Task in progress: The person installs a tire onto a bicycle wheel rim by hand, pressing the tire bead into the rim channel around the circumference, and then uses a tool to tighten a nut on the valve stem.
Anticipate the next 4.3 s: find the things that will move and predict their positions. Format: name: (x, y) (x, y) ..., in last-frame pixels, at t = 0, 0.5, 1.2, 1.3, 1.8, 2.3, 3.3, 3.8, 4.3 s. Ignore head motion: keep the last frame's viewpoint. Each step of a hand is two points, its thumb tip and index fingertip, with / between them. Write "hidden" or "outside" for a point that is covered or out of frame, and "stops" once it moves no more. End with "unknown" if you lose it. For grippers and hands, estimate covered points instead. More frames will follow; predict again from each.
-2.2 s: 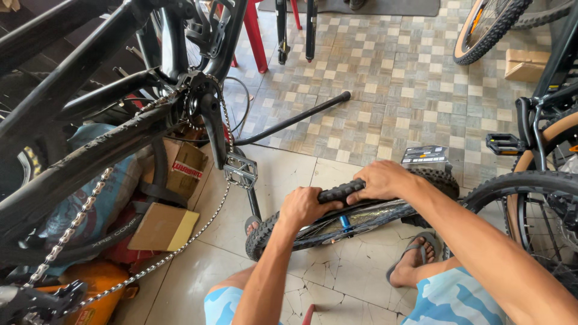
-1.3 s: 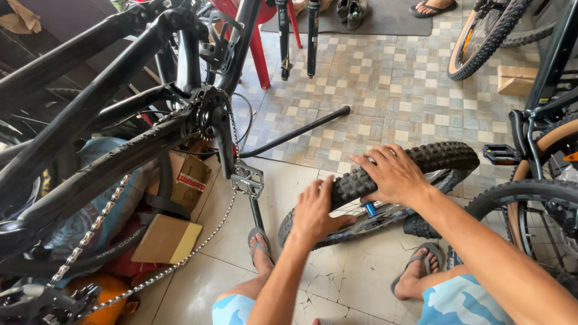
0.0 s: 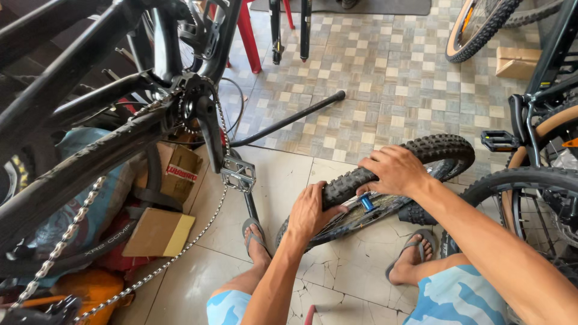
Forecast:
bicycle wheel with knobby black tire and blue hub: (368, 194) (369, 185) (352, 199) (345, 199) (341, 202) (343, 208) (360, 202) (367, 208) (363, 206)
left hand: (346, 207)/(324, 184) (341, 184)/(324, 185) (307, 219)/(293, 194) (306, 222)/(283, 182) (339, 195)/(312, 190) (343, 200)/(317, 201) (300, 220)/(278, 175) (350, 222)/(327, 191) (345, 211)/(321, 188)
right hand: (357, 196)/(362, 165) (356, 177)/(366, 157) (385, 193)/(379, 143) (380, 191)/(380, 144) (353, 188)/(359, 165) (356, 194)/(369, 180) (383, 209)/(379, 167) (370, 214)/(369, 177) (358, 216)/(360, 170)

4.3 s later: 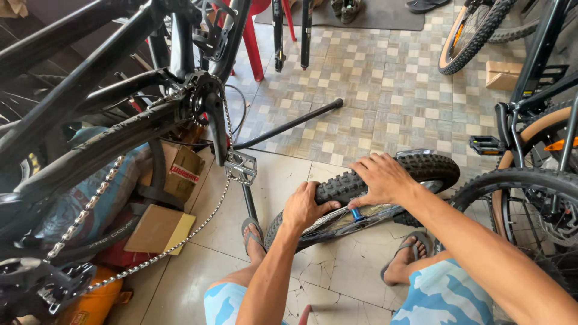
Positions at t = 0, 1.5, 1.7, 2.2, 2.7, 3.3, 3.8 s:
bicycle wheel with knobby black tire and blue hub: (358, 201) (341, 199) (341, 200) (330, 201) (354, 183) (351, 197) (350, 199)
left hand: (341, 206)/(318, 186) (344, 202)/(317, 180) (342, 192)/(316, 191) (311, 204)/(289, 191) (307, 208)/(283, 157) (333, 193)/(313, 195) (346, 201)/(317, 178)
right hand: (353, 210)/(354, 167) (363, 190)/(367, 160) (357, 182)/(366, 169) (388, 196)/(385, 154) (367, 184)/(354, 148) (361, 178)/(360, 166) (349, 191)/(345, 161)

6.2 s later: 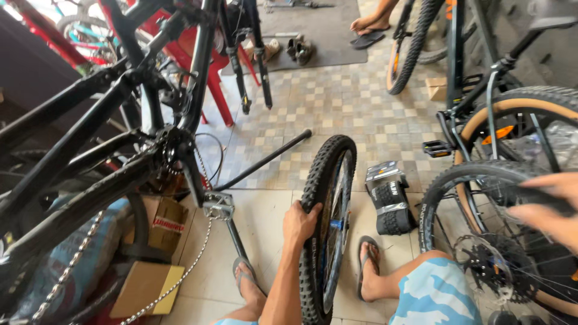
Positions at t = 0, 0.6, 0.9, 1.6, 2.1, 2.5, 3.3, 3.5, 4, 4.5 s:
bicycle wheel with knobby black tire and blue hub: (327, 226) (331, 223) (323, 220) (341, 212) (331, 210) (324, 215) (341, 225) (346, 225) (347, 231) (355, 234)
black tire lever: hidden hidden (337, 206) (342, 199) (345, 195) (341, 201) (404, 213) (395, 197) (383, 227) (369, 260)
left hand: (321, 204)/(304, 209) (330, 207)/(319, 214) (319, 200)/(314, 209) (343, 194)/(338, 205) (326, 190)/(321, 200) (319, 217)/(309, 224) (338, 196)/(327, 202) (345, 198)/(340, 204) (352, 199)/(352, 207) (360, 187)/(355, 197)

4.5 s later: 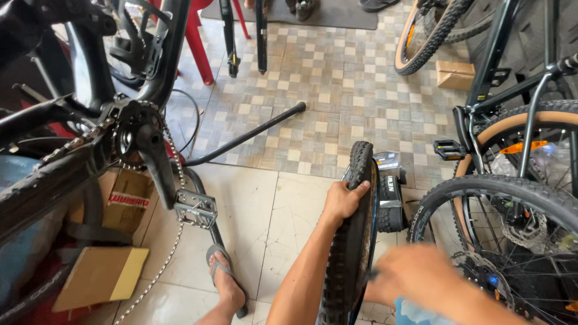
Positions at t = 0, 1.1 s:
bicycle wheel with knobby black tire and blue hub: (354, 235) (342, 237)
black tire lever: (374, 274) (366, 213)
left hand: (367, 182)/(358, 191) (359, 175)/(344, 189)
right hand: (382, 282)/(386, 271) (373, 223)/(375, 217)

